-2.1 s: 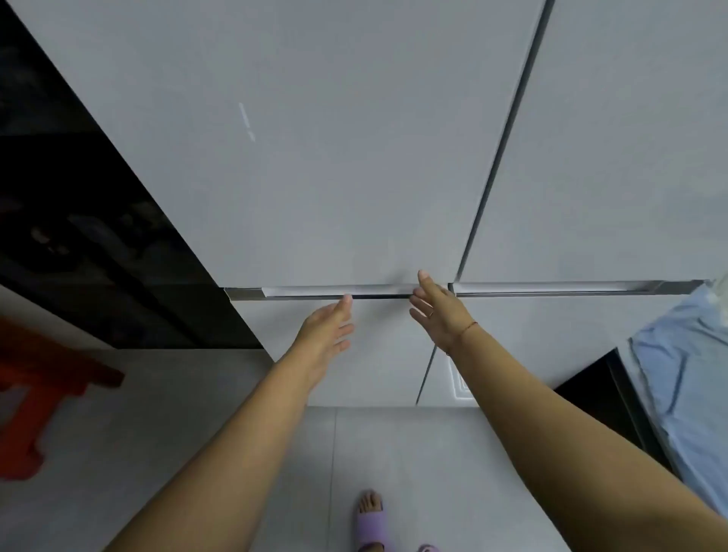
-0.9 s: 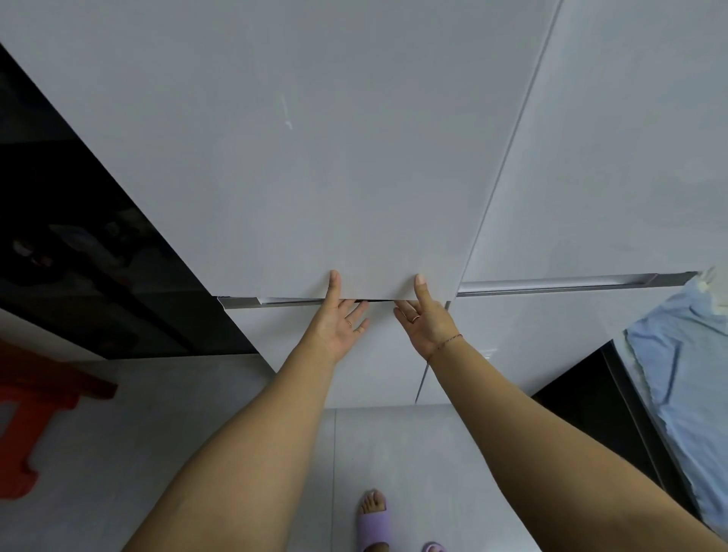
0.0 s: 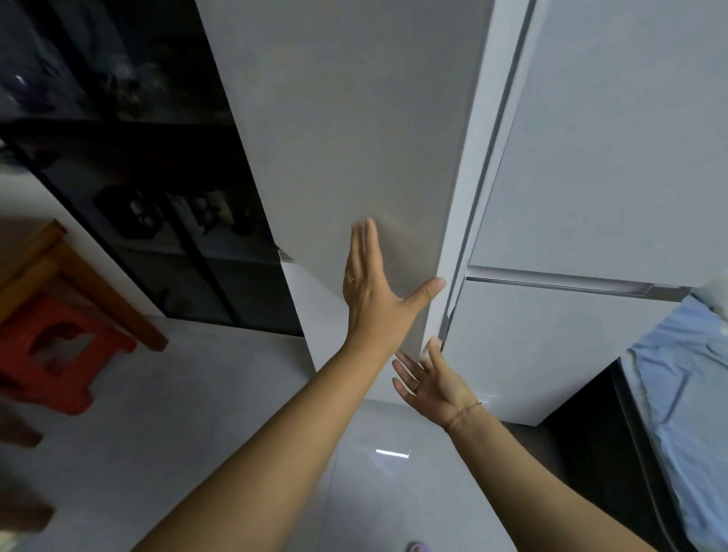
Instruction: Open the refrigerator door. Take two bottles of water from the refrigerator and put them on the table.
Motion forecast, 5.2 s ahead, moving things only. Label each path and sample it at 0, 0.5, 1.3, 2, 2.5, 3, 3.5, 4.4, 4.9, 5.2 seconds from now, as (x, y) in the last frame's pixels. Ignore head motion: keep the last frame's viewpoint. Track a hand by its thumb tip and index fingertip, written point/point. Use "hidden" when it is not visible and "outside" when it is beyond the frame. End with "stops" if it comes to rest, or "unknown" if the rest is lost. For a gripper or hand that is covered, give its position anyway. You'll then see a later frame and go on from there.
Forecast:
white upper-left refrigerator door: (358, 154) (318, 185) (31, 134) (83, 133) (38, 87) (251, 163) stops
white upper-right refrigerator door: (620, 148) (620, 148) (620, 148) (620, 148) (620, 148) (620, 148) (620, 148) (677, 92) outside outside
left hand: (442, 275)/(366, 217) (308, 342)/(266, 279) (11, 295)/outside outside (104, 236)/(51, 173) (373, 213)/(352, 170) (507, 164)/(473, 129) (542, 157)/(520, 149) (578, 198)/(581, 188) outside
right hand: (427, 335)/(404, 345) (350, 386)/(412, 343) (139, 355)/(171, 291) (53, 404)/(71, 327) (86, 396)/(85, 358) (394, 297)/(431, 273) (523, 247)/(548, 266) (535, 250)/(511, 277) (658, 352)/(637, 325) outside

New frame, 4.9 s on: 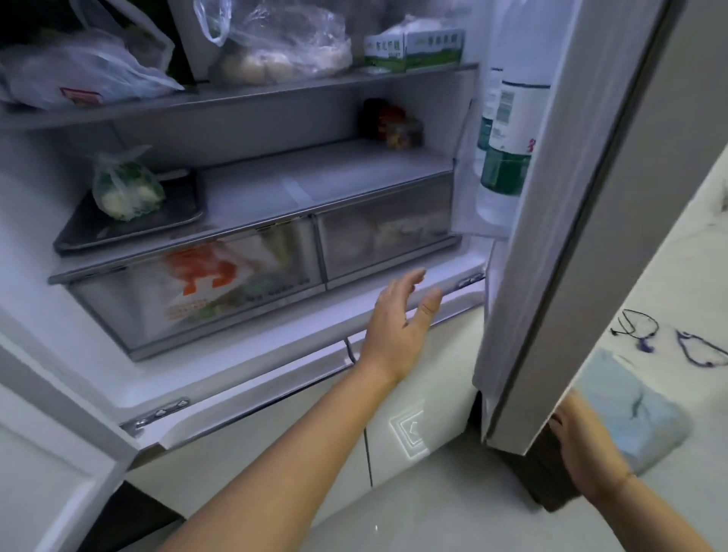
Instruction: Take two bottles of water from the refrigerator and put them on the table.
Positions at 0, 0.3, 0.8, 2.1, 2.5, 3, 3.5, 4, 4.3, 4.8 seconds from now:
white upper-right refrigerator door: (580, 205) (705, 187) outside hidden outside stops
green-capped water bottle: (491, 120) (491, 120) (491, 120) (491, 120) (491, 120) (491, 120) outside outside outside (565, 36)
green-capped water bottle: (521, 120) (521, 120) (521, 120) (521, 120) (521, 120) (521, 120) outside outside outside outside
left hand: (438, 288)/(429, 270) (541, 220)/(506, 166) (654, 164)/(652, 106) unknown
right hand: (550, 377)/(525, 363) outside outside unknown

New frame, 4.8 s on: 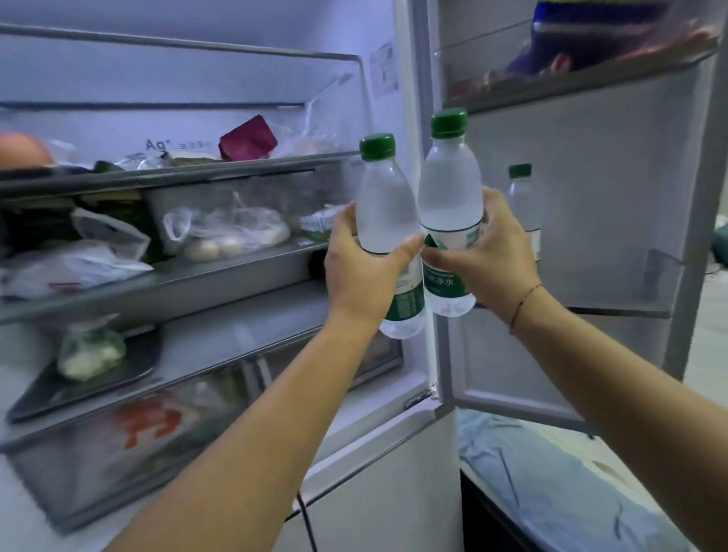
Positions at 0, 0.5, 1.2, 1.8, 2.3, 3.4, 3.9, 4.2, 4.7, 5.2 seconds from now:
green-capped water bottle: (390, 237) (74, 487) hidden hidden hidden hidden hidden hidden hidden hidden
green-capped water bottle: (450, 214) (167, 432) hidden hidden hidden hidden hidden hidden hidden hidden
left hand: (423, 237)/(373, 204) (102, 494)/outside unknown
right hand: (420, 248)/(456, 194) (113, 514)/(164, 404) unknown

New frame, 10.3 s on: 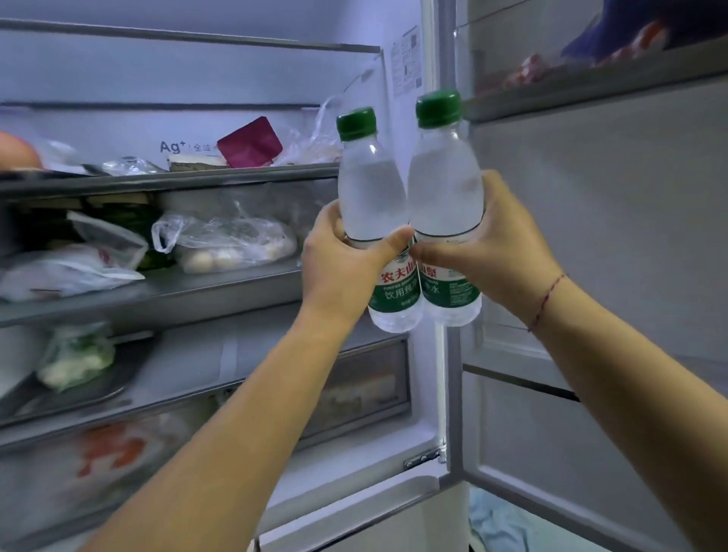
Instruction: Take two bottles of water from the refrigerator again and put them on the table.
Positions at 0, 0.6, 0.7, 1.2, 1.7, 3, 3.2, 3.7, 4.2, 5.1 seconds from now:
green-capped water bottle: (379, 222) outside outside hidden hidden hidden hidden hidden hidden hidden
green-capped water bottle: (446, 211) outside outside hidden hidden hidden hidden hidden hidden hidden
left hand: (410, 231)/(365, 206) outside outside unknown
right hand: (407, 244)/(445, 187) outside outside unknown

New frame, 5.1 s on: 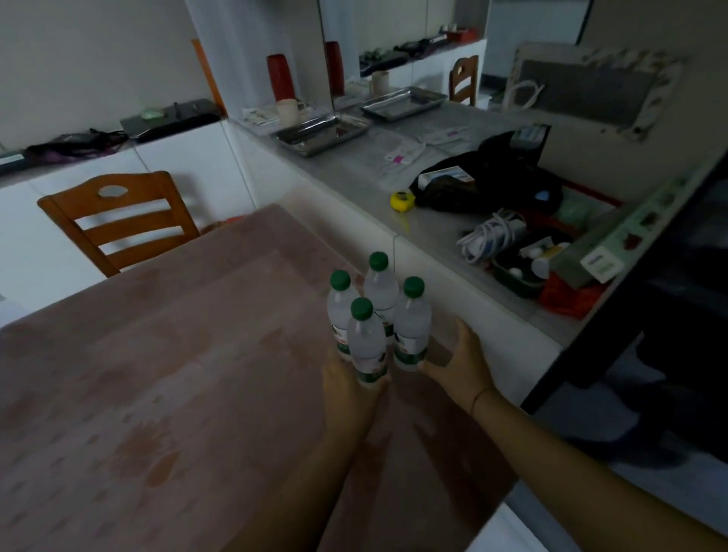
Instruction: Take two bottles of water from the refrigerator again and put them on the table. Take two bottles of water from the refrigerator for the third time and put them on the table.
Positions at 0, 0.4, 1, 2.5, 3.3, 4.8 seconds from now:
left hand: (390, 376)/(359, 348) (372, 478)/(330, 415) outside unknown
right hand: (413, 362)/(453, 315) (408, 477)/(471, 419) outside unknown

